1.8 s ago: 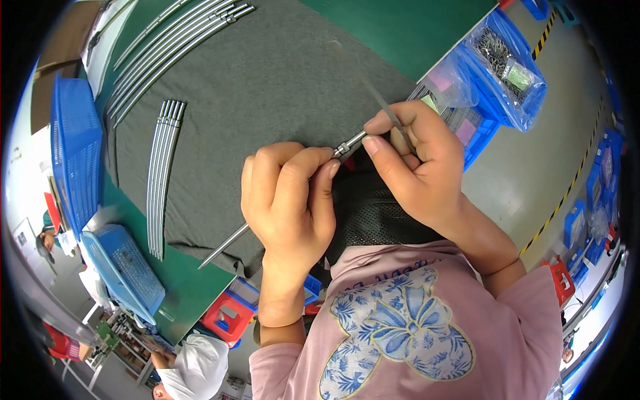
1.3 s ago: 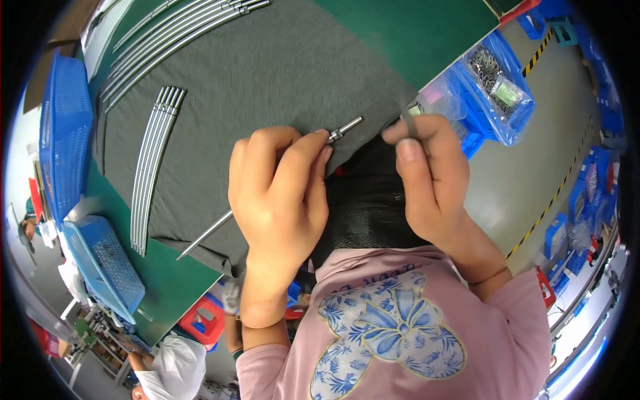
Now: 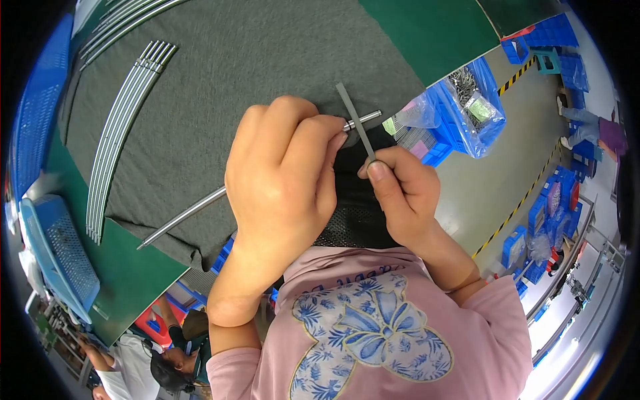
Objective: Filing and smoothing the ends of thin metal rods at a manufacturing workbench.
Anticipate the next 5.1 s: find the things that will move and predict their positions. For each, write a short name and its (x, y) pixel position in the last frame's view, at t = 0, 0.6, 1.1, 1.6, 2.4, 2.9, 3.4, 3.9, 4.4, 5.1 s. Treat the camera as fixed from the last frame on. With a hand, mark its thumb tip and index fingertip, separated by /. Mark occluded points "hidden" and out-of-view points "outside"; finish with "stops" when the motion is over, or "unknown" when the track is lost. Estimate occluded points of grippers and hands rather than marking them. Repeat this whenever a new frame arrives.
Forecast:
flat grey hand file: (356, 122) (367, 143) (362, 112) (333, 148) (333, 137) (333, 136) (337, 139) (346, 140) (369, 131) (452, 82)
dark grey cloth: (210, 80) (210, 80) (210, 80) (210, 80) (210, 80) (210, 80) (210, 80) (210, 80) (210, 80) (227, 69)
left hand: (328, 134)/(331, 127) (329, 140)/(335, 128) (322, 143)/(330, 121) (315, 150)/(316, 148) unknown
right hand: (369, 165)/(364, 167) (375, 175)/(370, 174) (361, 166)/(357, 165) (344, 181)/(345, 176) (344, 169)/(344, 167) (344, 168)/(342, 165) (346, 171)/(344, 166) (351, 174)/(355, 165) (386, 176)/(389, 145) (403, 112)/(405, 114)

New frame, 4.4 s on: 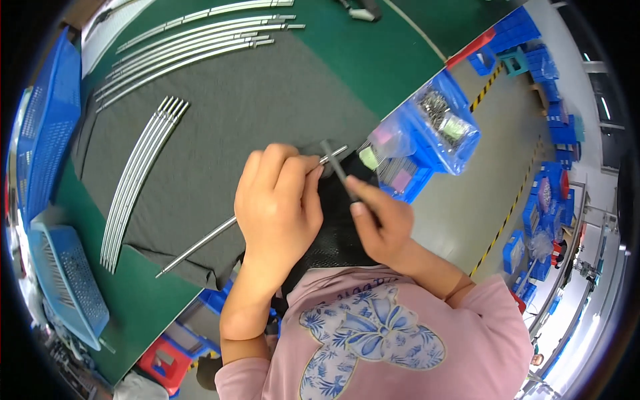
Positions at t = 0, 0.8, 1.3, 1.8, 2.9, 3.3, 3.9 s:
flat grey hand file: (339, 170) (399, 117) (345, 125) (344, 156) (326, 176) (319, 165) (315, 156)
right hand: (359, 204)/(356, 178) (363, 150)/(366, 151) (322, 163)/(336, 163) (355, 192)/(352, 211) (336, 201)/(340, 222) (335, 196)/(343, 218) (326, 194)/(330, 212)

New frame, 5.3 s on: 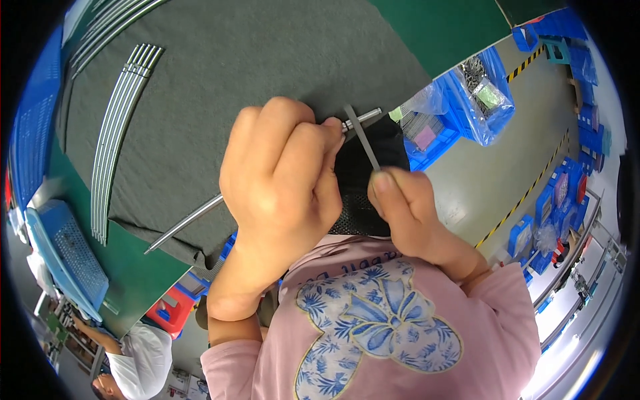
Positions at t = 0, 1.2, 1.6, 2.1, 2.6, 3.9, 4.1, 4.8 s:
flat grey hand file: (362, 138) (351, 122) (348, 110) (344, 97) (362, 134) (341, 89) (345, 107) (405, 148)
right hand: (366, 167)/(371, 190) (360, 163)/(365, 186) (359, 159)/(362, 181) (352, 152)/(349, 167) (357, 163)/(363, 181) (354, 153)/(356, 173) (350, 153)/(352, 173) (388, 172)/(381, 176)

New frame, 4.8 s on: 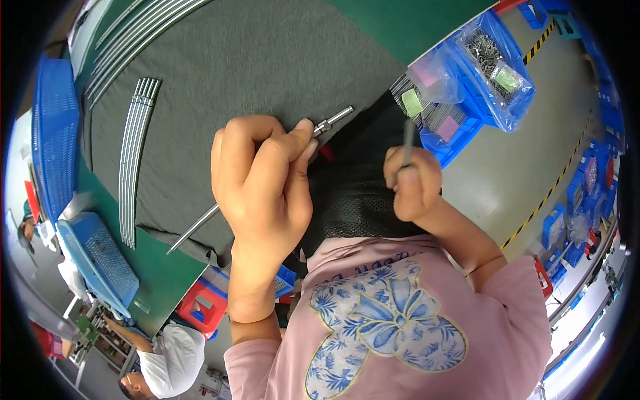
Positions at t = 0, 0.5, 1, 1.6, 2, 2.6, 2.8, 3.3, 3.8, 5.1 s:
thin steel rod with collars: (214, 210) (211, 211) (214, 208) (215, 207) (213, 209) (308, 134) (316, 124) (288, 145) (212, 218) (171, 242)
flat grey hand file: (408, 143) (427, 73) (344, 46) (411, 52) (373, 52) (468, 24) (467, 12) (428, 18) (390, 45) (328, 99)
dark grey cloth: (220, 85) (221, 86) (217, 81) (212, 105) stops
left hand: (307, 139)/(302, 137) (303, 139)/(298, 136) (301, 136)/(299, 134) (302, 138)/(296, 132) (302, 140)/(298, 131) (378, 123)/(364, 120) (382, 117)/(371, 113) (364, 119)/(351, 116) (322, 157)/(314, 150) (80, 314)/(77, 303)
right hand: (392, 169)/(387, 173) (379, 97)/(387, 97) (322, 103)/(350, 104) (376, 104)/(382, 90) (351, 107)/(352, 92) (433, 71)/(433, 58) (436, 64)/(434, 55) (408, 78)/(409, 66) (378, 124)/(380, 118) (334, 133)/(323, 166)

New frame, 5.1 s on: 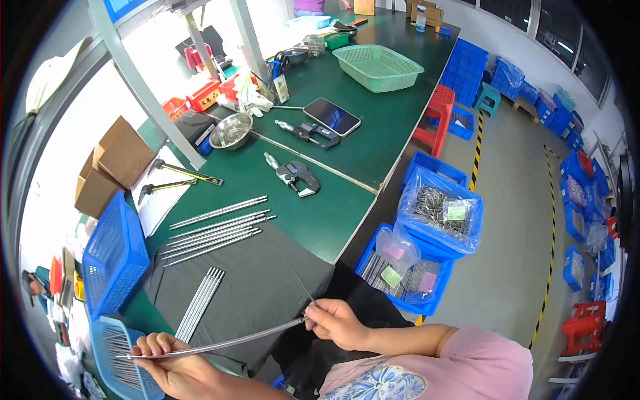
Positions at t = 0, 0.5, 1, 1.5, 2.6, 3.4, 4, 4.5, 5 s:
thin steel rod with collars: (225, 344) (277, 334) (262, 339) stops
flat grey hand file: (304, 288) (328, 273) (320, 268) (337, 280) (322, 283) (325, 287) (332, 290) (331, 288) (316, 272)
left hand: (135, 361)/(138, 354) (212, 364)/(191, 361) (310, 308)/(309, 301) (308, 306)/(307, 300) stops
right hand: (309, 304)/(308, 322) (330, 287)/(335, 302) (326, 282)/(330, 299) (352, 295)/(351, 311) (335, 304)/(338, 318) (335, 304)/(343, 318) (333, 308)/(335, 319) (332, 309)/(338, 318) (330, 301)/(335, 313)

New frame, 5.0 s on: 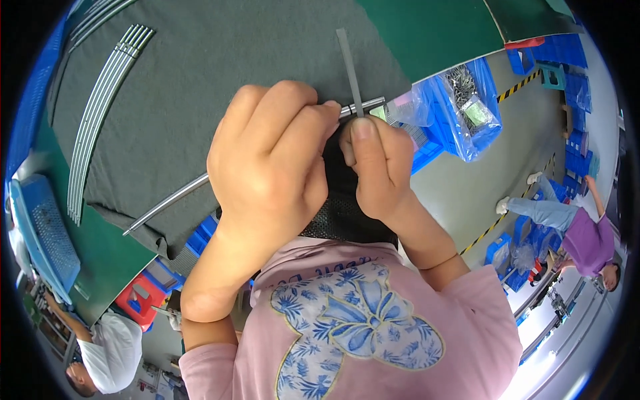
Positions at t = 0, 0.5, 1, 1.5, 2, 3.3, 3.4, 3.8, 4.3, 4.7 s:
flat grey hand file: (351, 73) (367, 124) (359, 89) (358, 90) (363, 122) (355, 104) (355, 91) (354, 124) (424, 105) (437, 105)
dark grey cloth: (196, 65) (196, 65) (196, 65) (196, 65) (196, 65) (196, 65) (196, 65) (196, 65) (196, 65) (230, 47)
right hand: (354, 134)/(346, 154) (368, 156)/(366, 185) (353, 138)/(343, 158) (350, 133)/(343, 150) (359, 153)/(356, 174) (355, 145)/(347, 167) (350, 139)/(340, 159) (344, 146)/(337, 160) (382, 134)/(372, 136) (357, 125)/(372, 130)

